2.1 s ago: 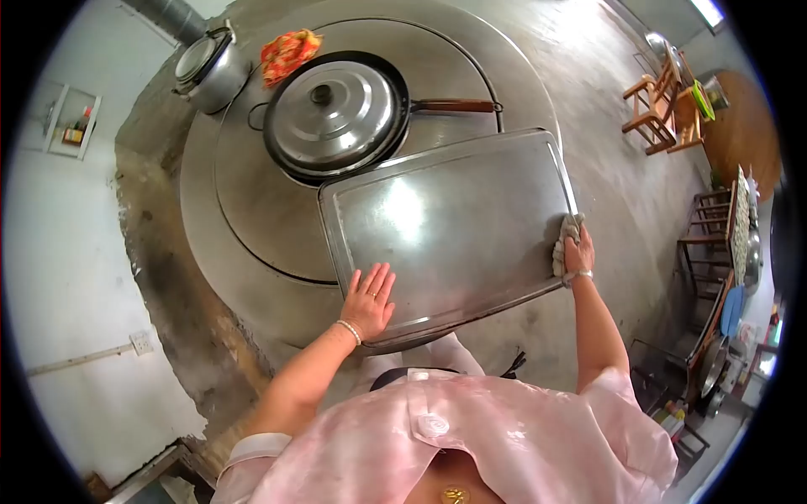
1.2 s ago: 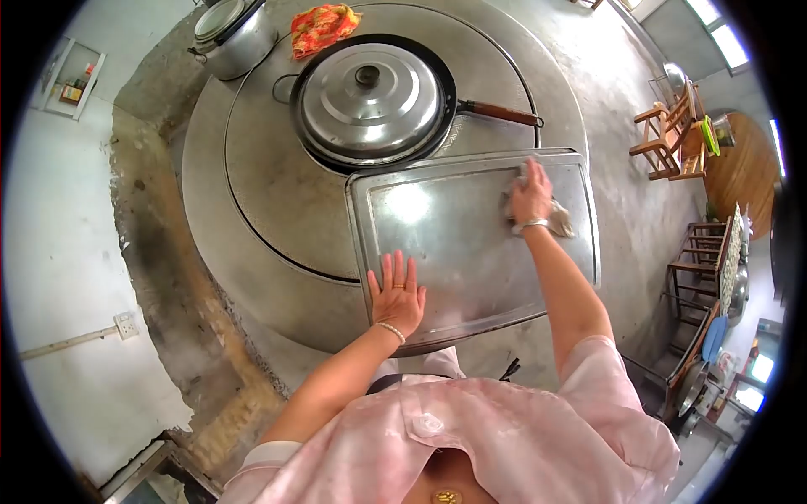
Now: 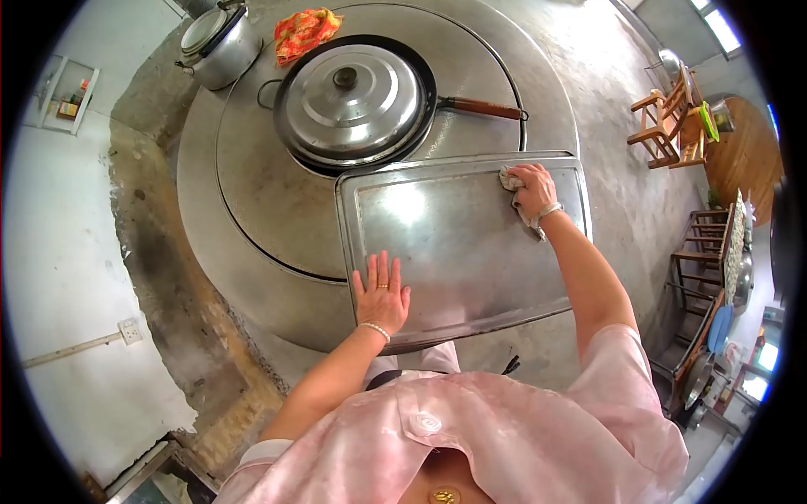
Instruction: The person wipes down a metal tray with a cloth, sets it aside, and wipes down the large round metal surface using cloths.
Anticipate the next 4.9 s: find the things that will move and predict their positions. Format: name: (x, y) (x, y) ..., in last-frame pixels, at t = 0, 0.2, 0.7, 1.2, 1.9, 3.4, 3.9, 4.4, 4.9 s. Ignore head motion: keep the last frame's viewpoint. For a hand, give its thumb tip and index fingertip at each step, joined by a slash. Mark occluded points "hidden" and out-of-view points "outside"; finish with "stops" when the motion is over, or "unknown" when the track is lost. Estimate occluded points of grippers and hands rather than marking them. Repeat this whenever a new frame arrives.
rectangular metal tray: (465, 244) (462, 246) (467, 244) (471, 243) (483, 238) (469, 254) (458, 252) (467, 252) (465, 243)
beige cleaning rag: (521, 198) (504, 189) (442, 200) (443, 193) (583, 194) (562, 247) (403, 248) (420, 232) (426, 227)
right hand: (523, 189)/(510, 173) (505, 187)/(494, 171) (397, 208)/(392, 200) (427, 203)/(412, 185) (592, 180)/(588, 166) (548, 231)/(555, 214) (401, 240)/(397, 215) (471, 246)/(480, 221) (472, 243)/(482, 217)

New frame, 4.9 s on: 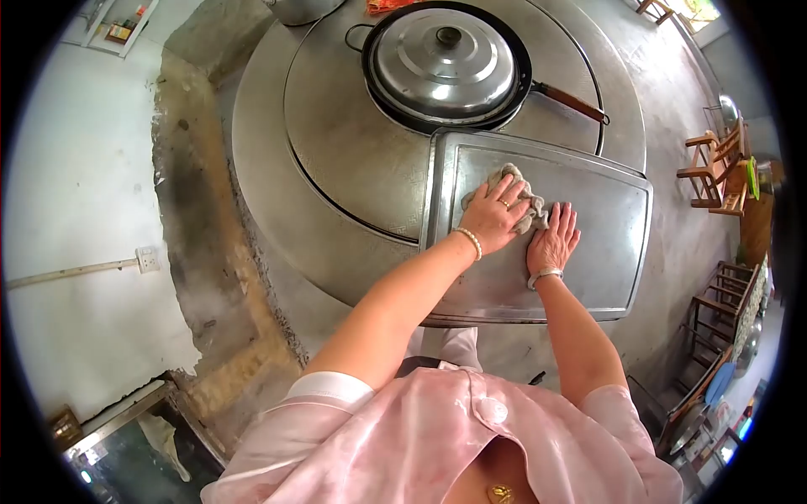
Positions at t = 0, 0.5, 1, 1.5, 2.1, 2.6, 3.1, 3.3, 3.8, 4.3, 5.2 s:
rectangular metal tray: (536, 227) (538, 229) (541, 236) (544, 242) (550, 234) (547, 233) (546, 233) (546, 233) (547, 232) (566, 213) (608, 252)
beige cleaning rag: (511, 199) (454, 236) (464, 163) (468, 221) (418, 159) (396, 172) (363, 124) (354, 117) (362, 133) (380, 139) (383, 138)
left hand: (516, 231)/(526, 203) (451, 255)/(456, 235) (470, 181)/(472, 155) (469, 240)/(474, 219) (424, 171)/(434, 155) (409, 194)/(406, 165) (375, 143)/(367, 118) (367, 135)/(355, 112) (377, 153)/(368, 128) (390, 167)/(381, 139) (389, 168)/(379, 139)

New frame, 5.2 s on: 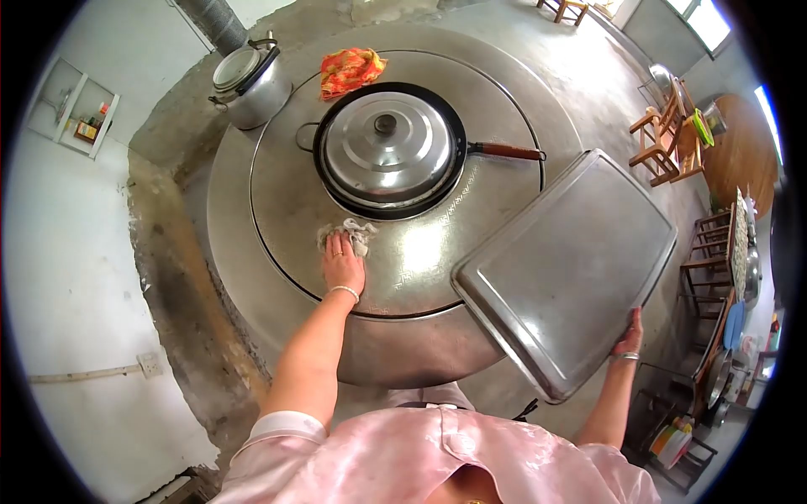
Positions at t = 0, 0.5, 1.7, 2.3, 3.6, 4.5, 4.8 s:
rectangular metal tray: (574, 272) (673, 178) (316, 161) (196, 299) (183, 289) (180, 300) (183, 290)
beige cleaning rag: (347, 237) (347, 240) (467, 227) stops
orange and yellow patterned cloth: (351, 71) (351, 71) (351, 71) (351, 71) (351, 71) (300, 133) (313, 167)
left hand: (358, 258)/(344, 233) (358, 258)/(343, 233) (159, 266)/(179, 249) (180, 426)/(182, 408) (152, 387)/(159, 375) (155, 400)/(161, 387) (157, 394)/(163, 381)
right hand: (637, 307)/(625, 301) (723, 202)/(723, 197) (357, 237)/(339, 228) (216, 294)/(203, 286) (336, 313)/(336, 288) (274, 174)/(271, 144) (291, 208)/(296, 203)

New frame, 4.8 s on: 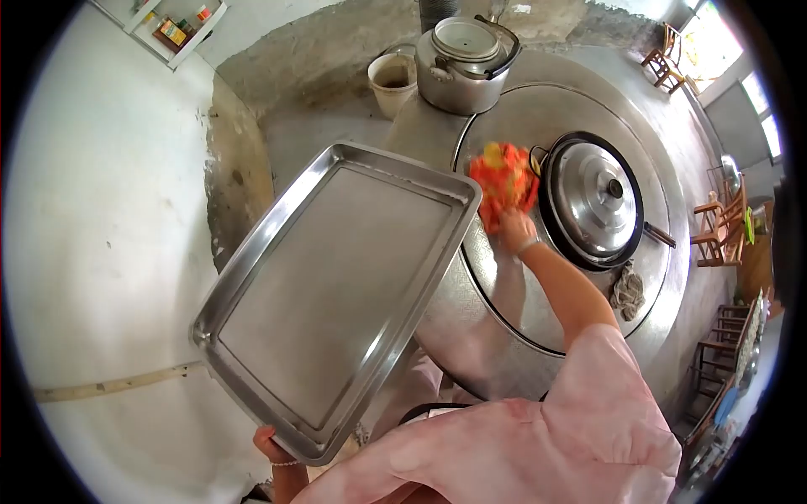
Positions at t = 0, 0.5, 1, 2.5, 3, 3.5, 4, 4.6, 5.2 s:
rectangular metal tray: (335, 292) (379, 259) (418, 236) (426, 232) stops
beige cleaning rag: (627, 291) (627, 291) (627, 291) (625, 293) (583, 316) (597, 310) (612, 305) (614, 309) (587, 334)
orange and yellow patterned cloth: (503, 183) (524, 322) (541, 358) (523, 388) stops
left hand: (268, 429)/(277, 409) (342, 393)/(343, 381) (431, 359)/(427, 359) (550, 326)/(545, 300) stops
right hand: (498, 227)/(502, 223) (532, 360)/(533, 354) (555, 388)/(553, 381) (611, 294)/(621, 277) (570, 321)/(572, 308) (585, 314)/(582, 305) (605, 308)/(605, 299) (608, 307)/(608, 300) (579, 341)/(576, 334)

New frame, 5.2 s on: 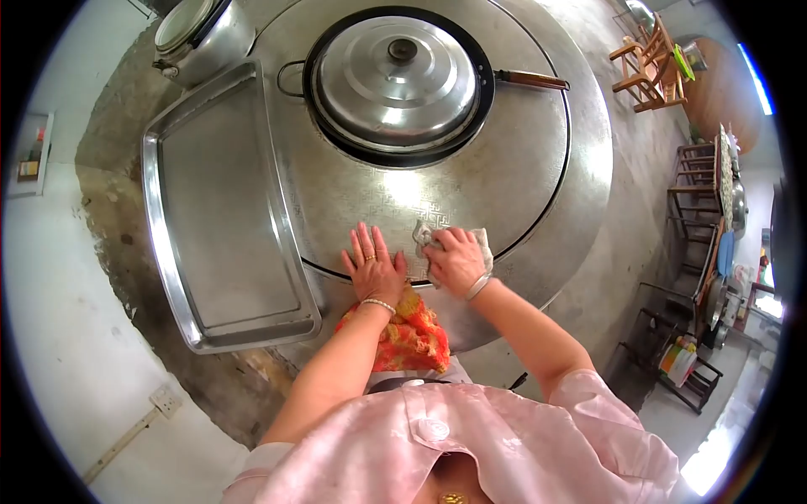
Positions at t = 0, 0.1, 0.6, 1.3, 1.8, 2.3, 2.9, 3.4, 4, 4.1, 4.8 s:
beige cleaning rag: (450, 247) (472, 231) (486, 214) (457, 233) (453, 183) (444, 189) (401, 231) (435, 221) (404, 235) (411, 236) (412, 238)
right hand: (438, 261)/(428, 254) (465, 243)/(457, 234) (479, 221)/(475, 212) (424, 241)/(419, 232) (446, 186)/(442, 175) (432, 184)/(431, 171) (406, 242)/(395, 234) (429, 214)/(420, 203) (400, 243)/(396, 237) (408, 242)/(398, 234) (407, 225)/(400, 214)

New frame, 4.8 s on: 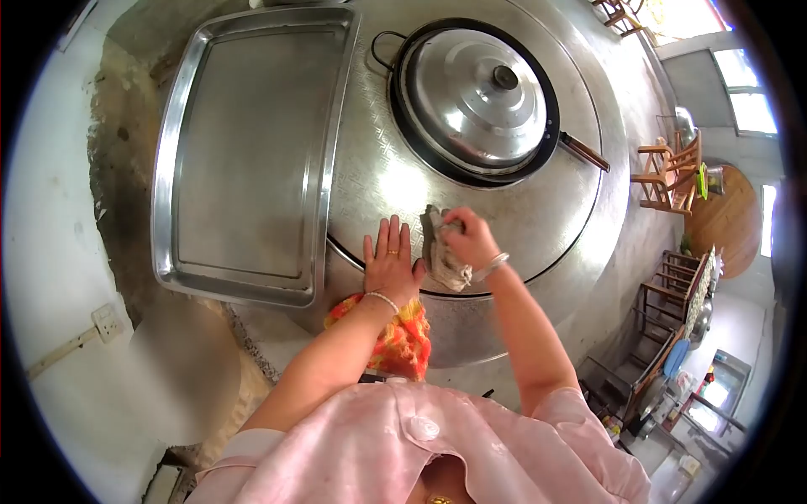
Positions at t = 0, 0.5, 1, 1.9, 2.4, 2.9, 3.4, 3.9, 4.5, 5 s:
beige cleaning rag: (445, 249) (467, 235) (537, 214) (538, 221) (527, 223) (495, 222) (518, 221) (522, 224) (503, 230) (510, 219)
right hand: (445, 236)/(442, 223) (435, 243)/(454, 208) (521, 207)/(530, 196) (534, 219)/(536, 207) (518, 221)/(521, 215) (468, 226)/(476, 224) (505, 218)/(504, 215) (513, 216)/(515, 215) (489, 226)/(491, 219) (502, 215)/(504, 215)

